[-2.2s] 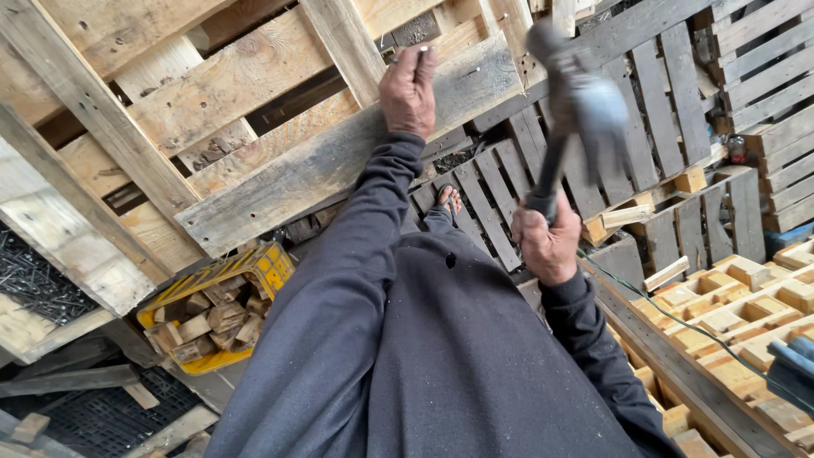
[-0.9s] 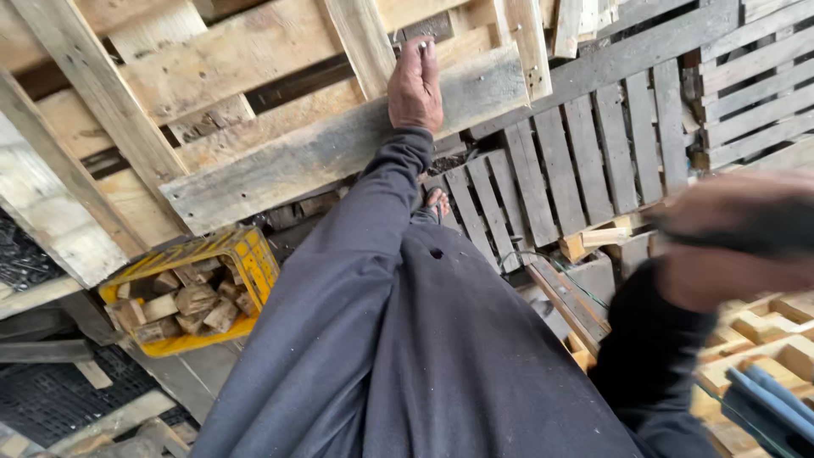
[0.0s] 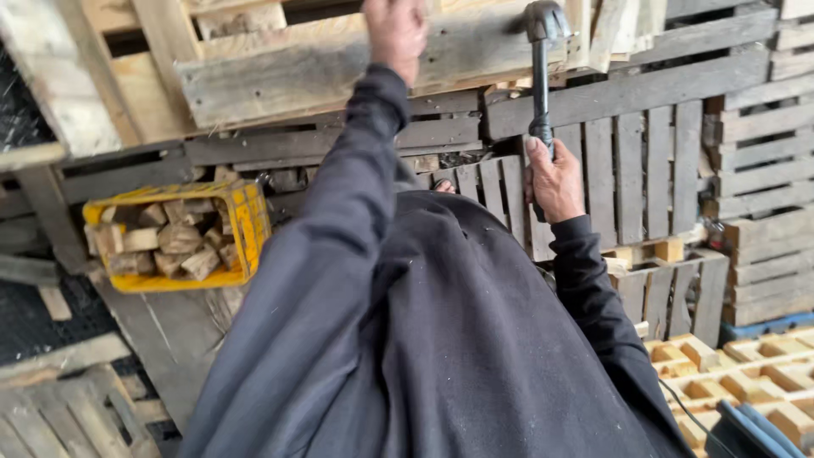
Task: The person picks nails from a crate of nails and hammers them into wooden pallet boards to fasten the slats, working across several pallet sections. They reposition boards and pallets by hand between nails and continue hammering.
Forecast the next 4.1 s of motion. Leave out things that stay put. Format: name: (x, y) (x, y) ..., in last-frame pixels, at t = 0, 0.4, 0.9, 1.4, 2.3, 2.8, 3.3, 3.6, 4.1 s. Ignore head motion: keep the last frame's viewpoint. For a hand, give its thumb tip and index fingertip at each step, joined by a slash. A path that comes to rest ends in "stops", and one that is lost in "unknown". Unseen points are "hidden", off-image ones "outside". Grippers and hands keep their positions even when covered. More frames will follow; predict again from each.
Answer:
claw hammer: (541, 89) (485, 141) (414, 160) (352, 13) hidden hidden hidden hidden hidden
handful of nails: (352, 138) (303, 196) hidden hidden hidden hidden hidden hidden hidden
wooden pallet with grey end board: (343, 32) (343, 32) (343, 32) (343, 32) (393, 36) (360, 59) (297, 47) (300, 35) (323, 27)
left hand: outside (266, 158)/(279, 159) (223, 96)/(210, 94) (245, 106)/(234, 100) (351, 140)/(318, 51) (353, 133)/(317, 47) (356, 129)/(322, 41) (362, 132)/(325, 44) (375, 132)/(344, 51)
right hand: (533, 143)/(532, 159) (486, 194)/(488, 202) (423, 217)/(432, 218) (389, 68)/(404, 40) (412, 141)/(426, 95) (405, 127)/(409, 96) (408, 127)/(413, 96) (408, 128)/(414, 96) (416, 127)/(417, 103)

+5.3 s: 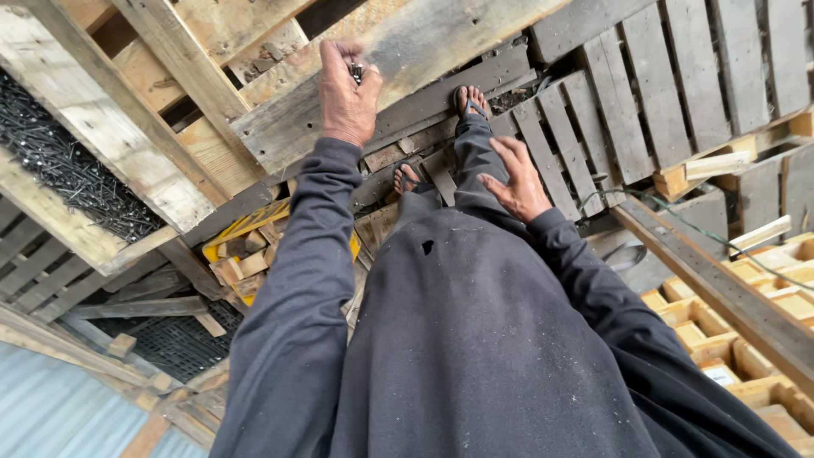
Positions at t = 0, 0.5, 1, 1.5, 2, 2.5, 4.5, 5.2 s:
claw hammer: hidden hidden hidden (520, 136) (504, 122) (600, 147) (507, 86) (489, 74)
handful of nails: (356, 73) (384, 84) (383, 70) (391, 53) (398, 36) (405, 20) hidden (356, 68)
left hand: (373, 60)/(359, 49) (363, 61)/(370, 53) (366, 51)/(383, 61) (431, 36)/(428, 21) (445, 41)/(440, 28) (417, 0)/(417, 7) unknown

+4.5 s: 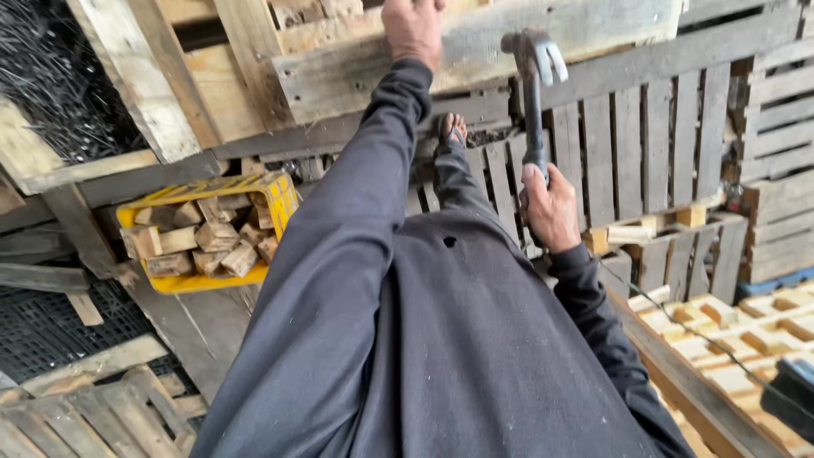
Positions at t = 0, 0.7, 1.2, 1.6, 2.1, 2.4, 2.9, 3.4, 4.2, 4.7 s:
claw hammer: (533, 114) (521, 100) (517, 107) (526, 110) (593, 87) (516, 102) (504, 101) (553, 140) (513, 100) outside
handful of nails: hidden (410, 57) (430, 41) (419, 34) (435, 46) (388, 7) outside (388, 12) hidden hidden
right hand: (528, 166)/(525, 185) (516, 154)/(512, 172) (510, 161)/(508, 179) (517, 167)/(517, 180) (559, 165)/(551, 166) (530, 153)/(531, 163) (536, 135)/(531, 144) (584, 129)/(571, 134) (514, 147)/(515, 159) outside

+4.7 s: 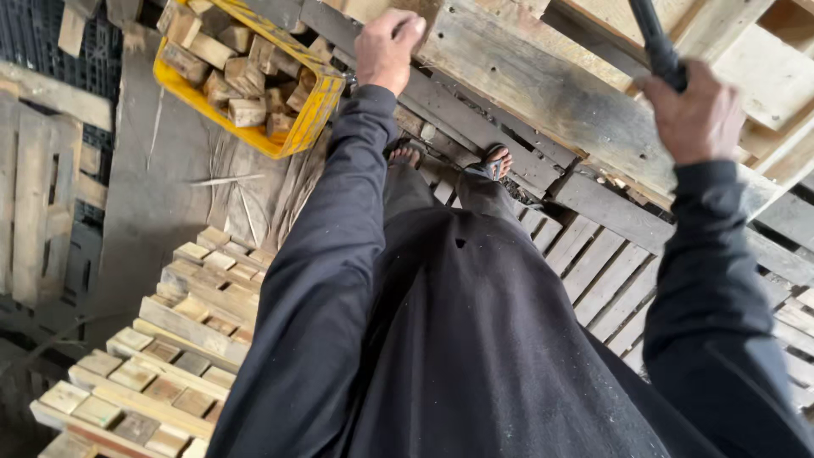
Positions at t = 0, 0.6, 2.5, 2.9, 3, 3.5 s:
claw hammer: (646, 23) (642, 65) hidden hidden hidden hidden
wooden pallet with grey end board: (623, 70) (623, 70) (538, 106) (538, 109) (538, 107) (548, 99)
left hand: (420, 18)/(413, 16) (452, 41)/(443, 35) (435, 82)/(425, 57) (433, 83)/(419, 55) (435, 83)/(420, 53) (439, 38)/(431, 41)
right hand: (643, 88)/(671, 88) (506, 153)/(510, 134) (472, 109)/(486, 94) (473, 110)/(481, 97) (472, 109)/(481, 98) (499, 95)/(485, 75)

